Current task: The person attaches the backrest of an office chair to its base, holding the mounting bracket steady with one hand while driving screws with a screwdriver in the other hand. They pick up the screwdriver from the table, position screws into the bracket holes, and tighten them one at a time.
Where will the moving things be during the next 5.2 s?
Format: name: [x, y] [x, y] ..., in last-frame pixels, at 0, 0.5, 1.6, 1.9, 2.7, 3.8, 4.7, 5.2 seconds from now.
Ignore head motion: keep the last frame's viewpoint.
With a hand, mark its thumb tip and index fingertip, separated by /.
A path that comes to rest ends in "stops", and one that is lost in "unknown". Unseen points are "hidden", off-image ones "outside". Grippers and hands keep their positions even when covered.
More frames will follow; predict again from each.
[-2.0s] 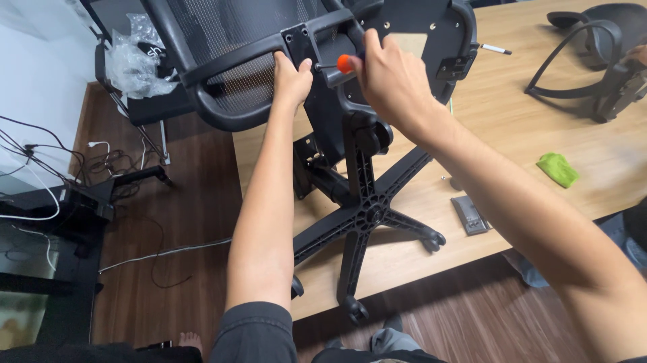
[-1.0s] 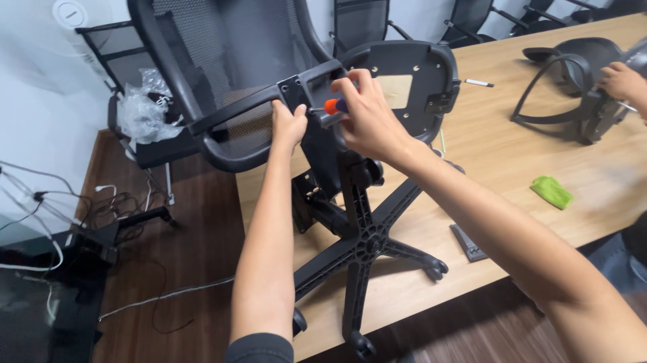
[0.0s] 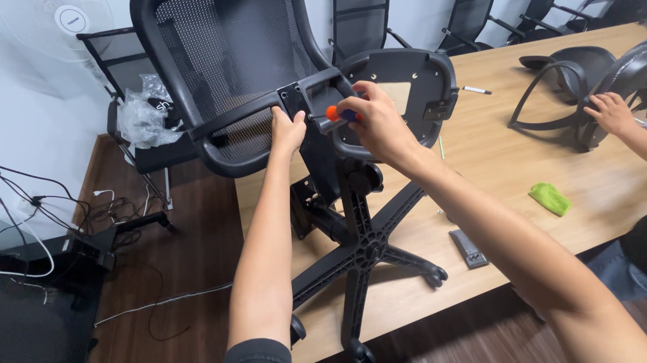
orange and blue screwdriver: [338, 113] [339, 111] [339, 115] [337, 117] [330, 110] [323, 103] [324, 112] [334, 109]
right hand: [353, 130]/[341, 111] [340, 107]/[352, 90] [343, 114]/[345, 98] [343, 119]/[340, 96] [332, 113]/[342, 99] [335, 110]/[330, 90] [335, 125]/[327, 104] [342, 112]/[349, 96]

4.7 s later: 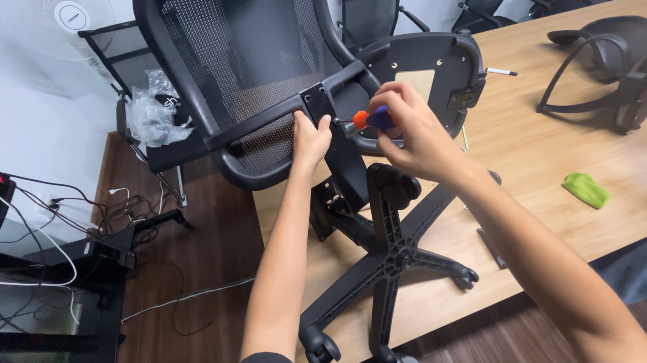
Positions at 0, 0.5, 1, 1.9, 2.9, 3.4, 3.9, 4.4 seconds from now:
orange and blue screwdriver: [367, 120] [375, 114] [374, 115] [378, 116] [381, 115] [382, 114] [380, 109] [379, 109]
right hand: [380, 135]/[370, 111] [385, 118]/[393, 98] [379, 119]/[380, 101] [383, 112]/[401, 105] [386, 119]/[391, 102] [394, 106]/[407, 87] [398, 114]/[415, 88] [410, 100]/[409, 85]

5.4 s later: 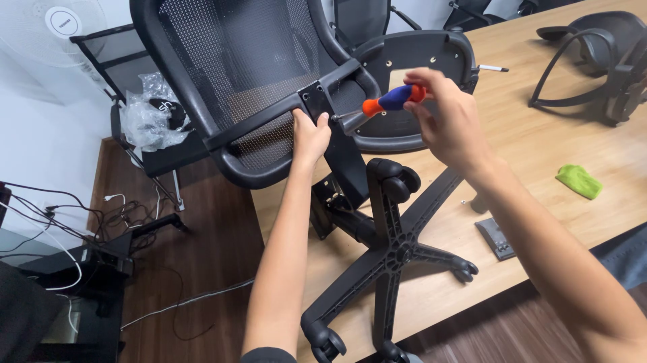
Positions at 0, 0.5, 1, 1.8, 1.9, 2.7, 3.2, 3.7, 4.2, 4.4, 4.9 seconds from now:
orange and blue screwdriver: [378, 105] [379, 104] [380, 109] [373, 112] [375, 113] [381, 115] [385, 113] [383, 118] [382, 115] [383, 119] [383, 111]
left hand: [324, 113]/[309, 111] [326, 114]/[309, 111] [326, 114]/[310, 112] [327, 113]/[310, 108] [327, 114]/[312, 111] [329, 114]/[313, 112] [331, 111]/[312, 109] [339, 118]/[313, 109] [343, 122]/[314, 108] stops
right hand: [405, 101]/[413, 75] [412, 112]/[396, 86] [397, 116]/[392, 94] [379, 123]/[374, 99] [373, 120]/[379, 87] [389, 111]/[398, 98] [409, 127]/[393, 104] [396, 129]/[398, 103] [397, 128]/[382, 104] [391, 119]/[398, 102] [388, 121]/[390, 101]

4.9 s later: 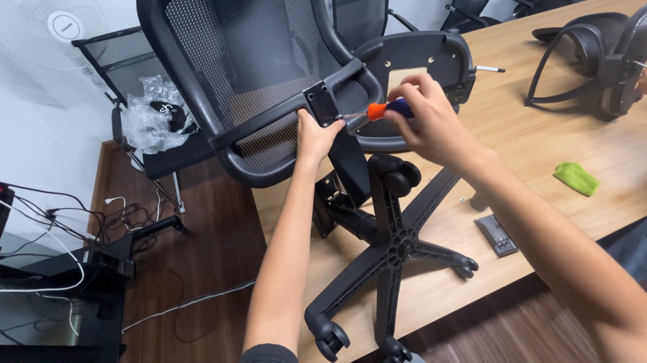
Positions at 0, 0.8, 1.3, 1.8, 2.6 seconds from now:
right hand: [387, 120]/[389, 101] [384, 122]/[384, 103] [382, 126]/[384, 99] [405, 133]/[390, 111] [417, 128]/[402, 104]

